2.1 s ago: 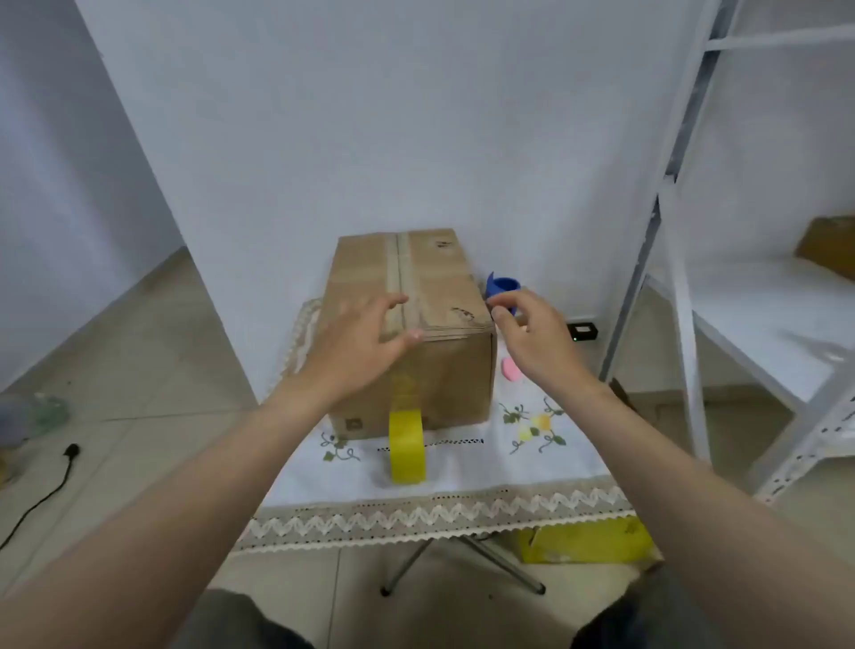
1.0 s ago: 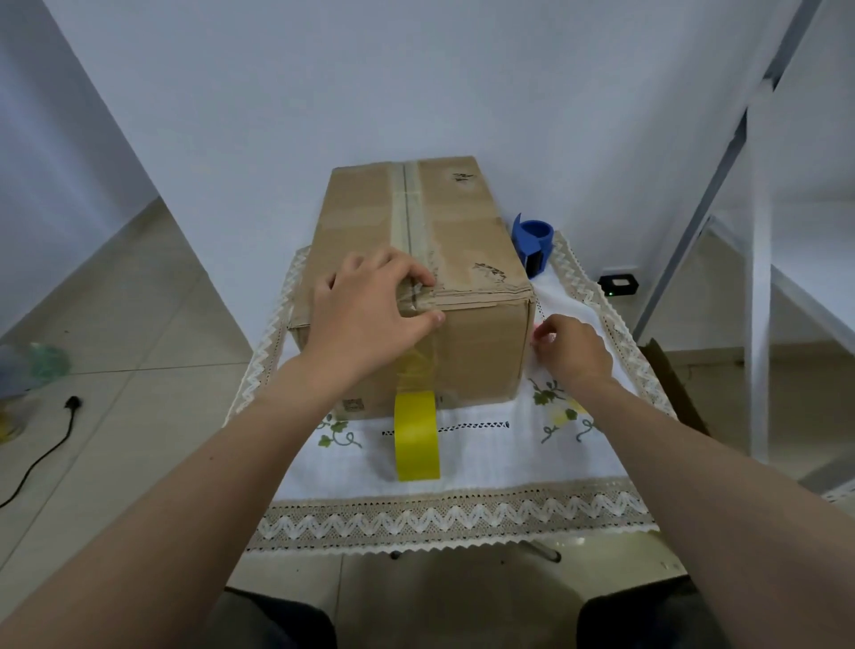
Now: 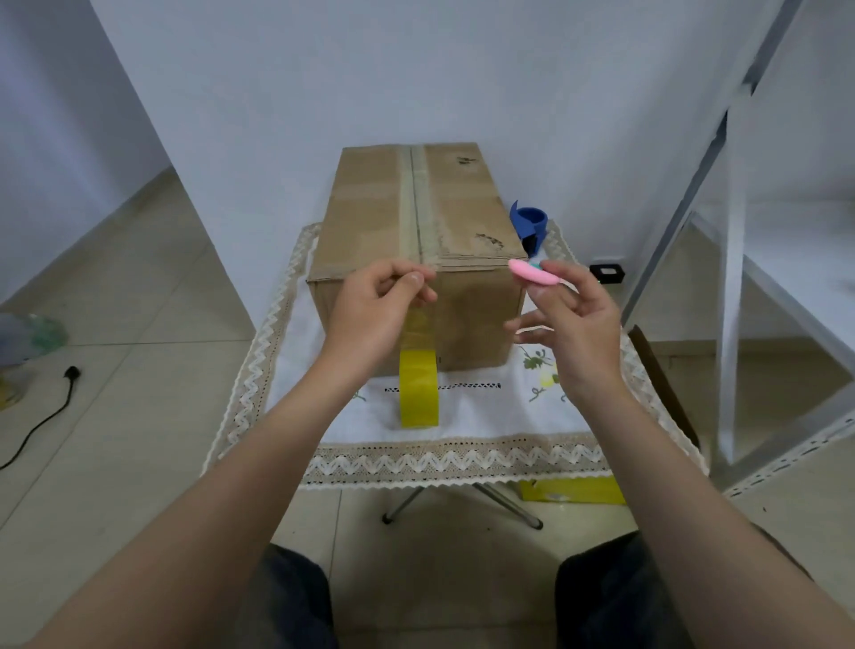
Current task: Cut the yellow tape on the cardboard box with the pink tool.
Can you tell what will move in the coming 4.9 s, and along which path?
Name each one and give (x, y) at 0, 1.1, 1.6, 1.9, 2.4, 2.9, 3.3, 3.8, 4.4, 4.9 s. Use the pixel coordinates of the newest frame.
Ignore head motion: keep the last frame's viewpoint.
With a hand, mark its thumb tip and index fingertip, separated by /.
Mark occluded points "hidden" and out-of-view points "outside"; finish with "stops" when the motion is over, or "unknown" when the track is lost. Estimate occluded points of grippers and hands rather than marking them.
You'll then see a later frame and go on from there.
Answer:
small pink cutter: (533, 273) (458, 321) (468, 319) (475, 318) (450, 344) (436, 338) (423, 342) (418, 342) (415, 342) (426, 341)
left hand: (411, 275)/(433, 279) (421, 331)/(423, 325) (415, 328)/(412, 330) (420, 342)/(396, 349) (427, 365)/(400, 341) (430, 362)/(412, 347) (433, 367)/(416, 348) stops
right hand: (529, 290)/(535, 266) (457, 324)/(440, 312) (469, 318)/(450, 307) (473, 317)/(463, 316) (443, 350)/(450, 349) (429, 341)/(436, 339) (417, 345)/(422, 342) (408, 342)/(414, 340) (399, 345)/(410, 346) (412, 347)/(424, 347)

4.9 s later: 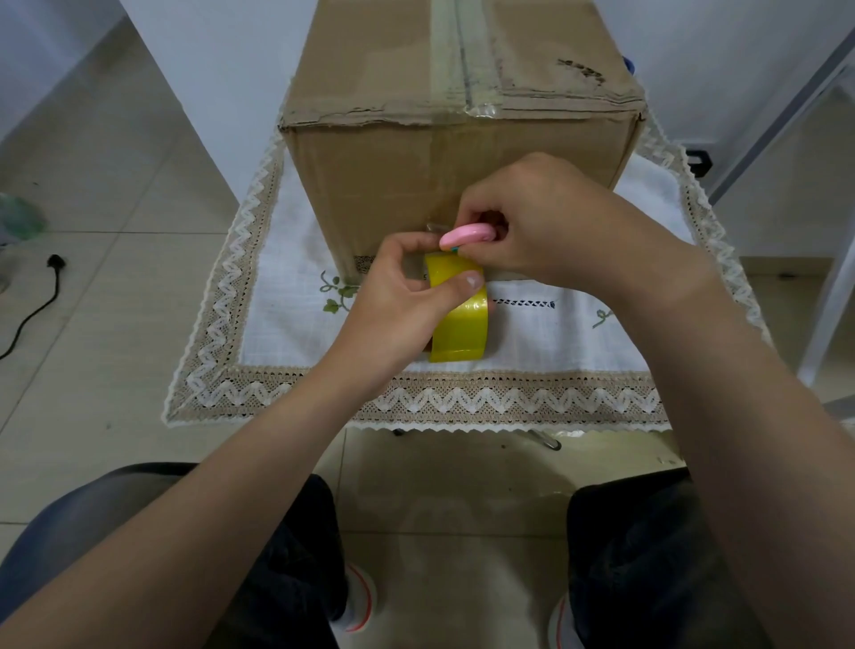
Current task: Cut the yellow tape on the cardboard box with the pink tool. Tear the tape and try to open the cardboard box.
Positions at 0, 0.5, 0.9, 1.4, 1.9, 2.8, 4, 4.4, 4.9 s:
yellow tape roll: (458, 310) (460, 309) (455, 307) (471, 309) (473, 309) (587, 316) (671, 172) stops
small pink cutter: (468, 237) (488, 237) (519, 232) (625, 235) hidden hidden (643, 245) stops
left hand: (477, 277)/(446, 247) (477, 273)/(445, 243) (467, 265)/(438, 238) (475, 269)/(444, 242) (477, 269)/(444, 242) (447, 235)/(452, 239) stops
right hand: (443, 245)/(461, 247) (469, 243)/(487, 249) (497, 233)/(524, 245) (627, 234)/(628, 246) (611, 250)/(635, 261) (527, 277)/(571, 290) (647, 146)/(647, 125) (491, 108)/(498, 57) (428, 134)/(444, 76)

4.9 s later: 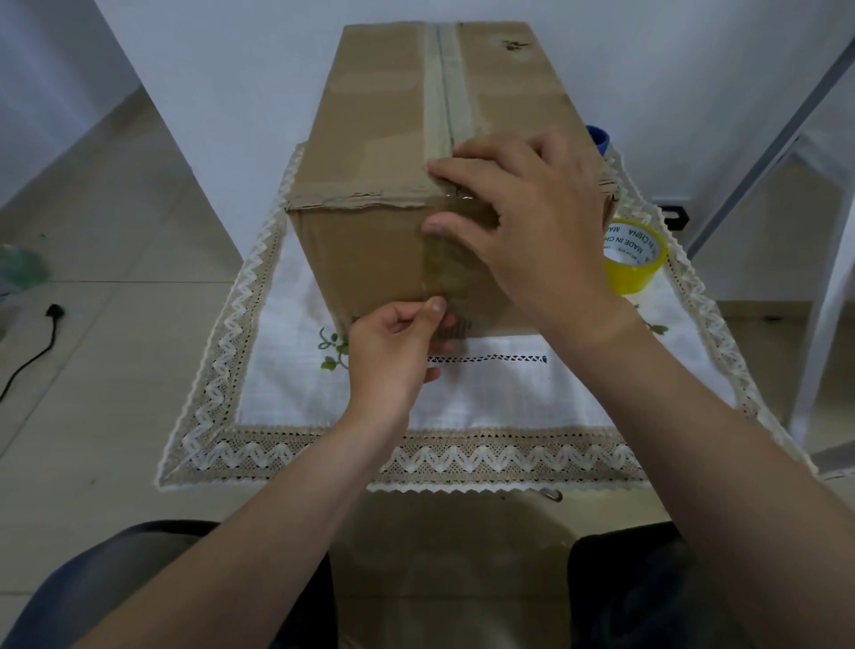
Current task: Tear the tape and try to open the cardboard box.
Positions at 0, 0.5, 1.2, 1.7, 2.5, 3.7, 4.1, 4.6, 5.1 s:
right hand: (423, 213)/(437, 162) (427, 220)/(456, 177) (438, 276)/(466, 177) (448, 224)/(478, 187) (464, 227)/(488, 189) (466, 240)/(496, 178) (463, 243)/(502, 172) (459, 293)/(507, 173) (448, 290)/(510, 176)

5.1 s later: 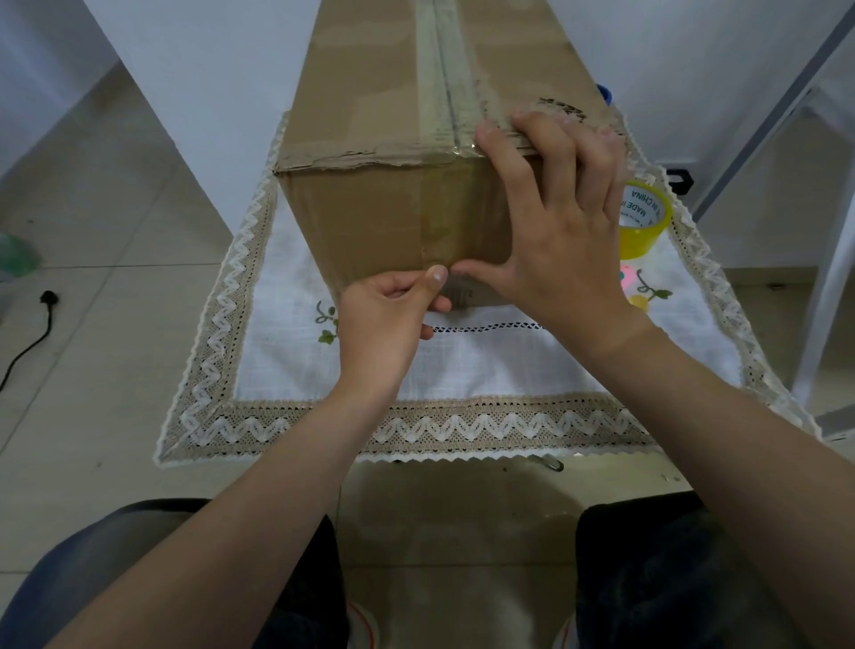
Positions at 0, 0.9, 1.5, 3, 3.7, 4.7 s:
left hand: (439, 262)/(444, 275) (435, 290)/(442, 292) (404, 278)/(436, 287) (446, 174)/(442, 121) (458, 174)/(440, 128) (457, 224)/(430, 131)
right hand: (444, 256)/(506, 130) (436, 269)/(503, 135) (430, 261)/(505, 132) (461, 150)/(496, 146) (463, 158)/(490, 149) (463, 195)/(512, 144)

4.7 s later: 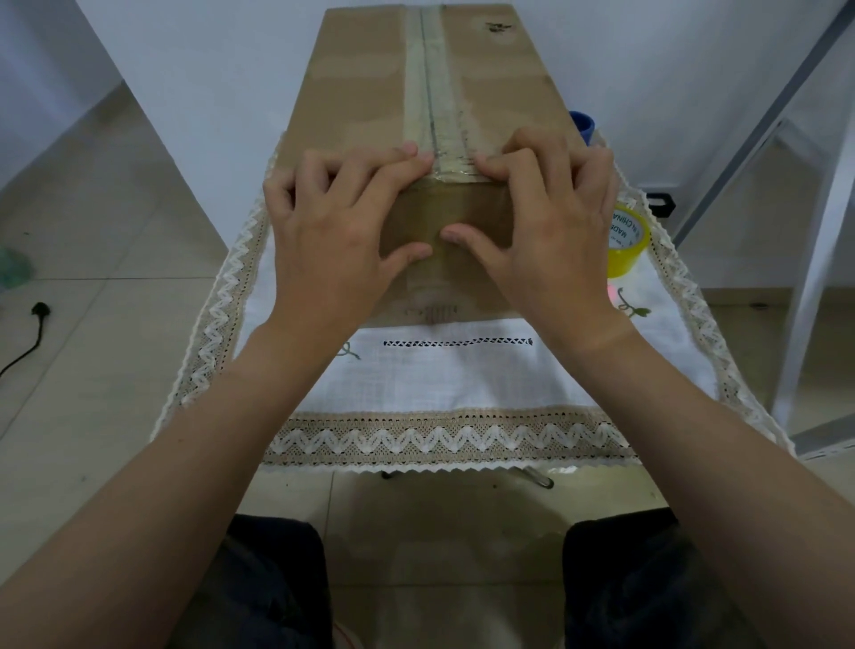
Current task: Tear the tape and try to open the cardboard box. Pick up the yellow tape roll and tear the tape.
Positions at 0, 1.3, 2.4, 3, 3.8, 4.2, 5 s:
yellow tape roll: (627, 241) (627, 241) (627, 241) (627, 241) (641, 302) (534, 324) (500, 339)
left hand: (441, 243)/(416, 156) (445, 247)/(416, 164) (472, 175)/(450, 148) (506, 151)/(491, 156) (568, 245)/(579, 255) (527, 285)/(546, 318) (510, 341)/(524, 321)
right hand: (446, 217)/(493, 170) (448, 223)/(494, 164) (612, 247)/(601, 219) (610, 279)/(602, 263) (657, 238)/(645, 247) (560, 292)/(555, 280) (519, 329)/(523, 325)

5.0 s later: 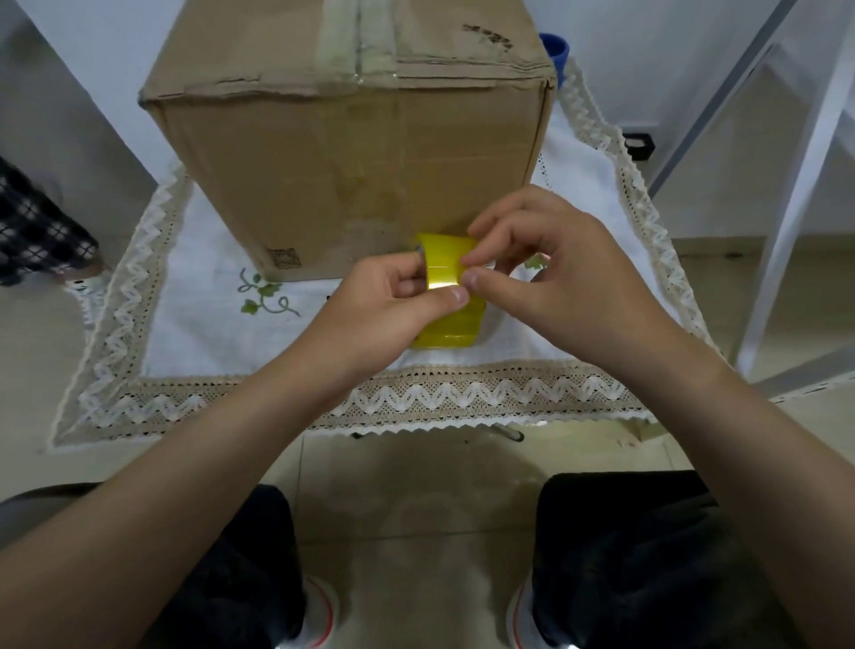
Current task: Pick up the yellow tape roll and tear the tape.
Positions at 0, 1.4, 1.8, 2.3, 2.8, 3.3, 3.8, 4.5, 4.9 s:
yellow tape roll: (449, 290) (421, 289) (427, 295) (420, 291) (420, 286) (410, 285) (424, 290) stops
left hand: (459, 291)/(474, 269) (443, 299)/(441, 298) (451, 306)/(420, 315) (451, 290)/(429, 309) (451, 299)/(411, 316) (438, 292)/(411, 312) (462, 298)/(431, 308) (459, 293)/(427, 319) (452, 282)/(402, 324)
right hand: (467, 278)/(471, 274) (456, 279)/(461, 282) (472, 281)/(474, 290) (446, 282)/(447, 271) (457, 265)/(458, 273) (439, 272)/(452, 253) (458, 263)/(455, 273) (457, 256)/(451, 264) (457, 248)/(456, 255)

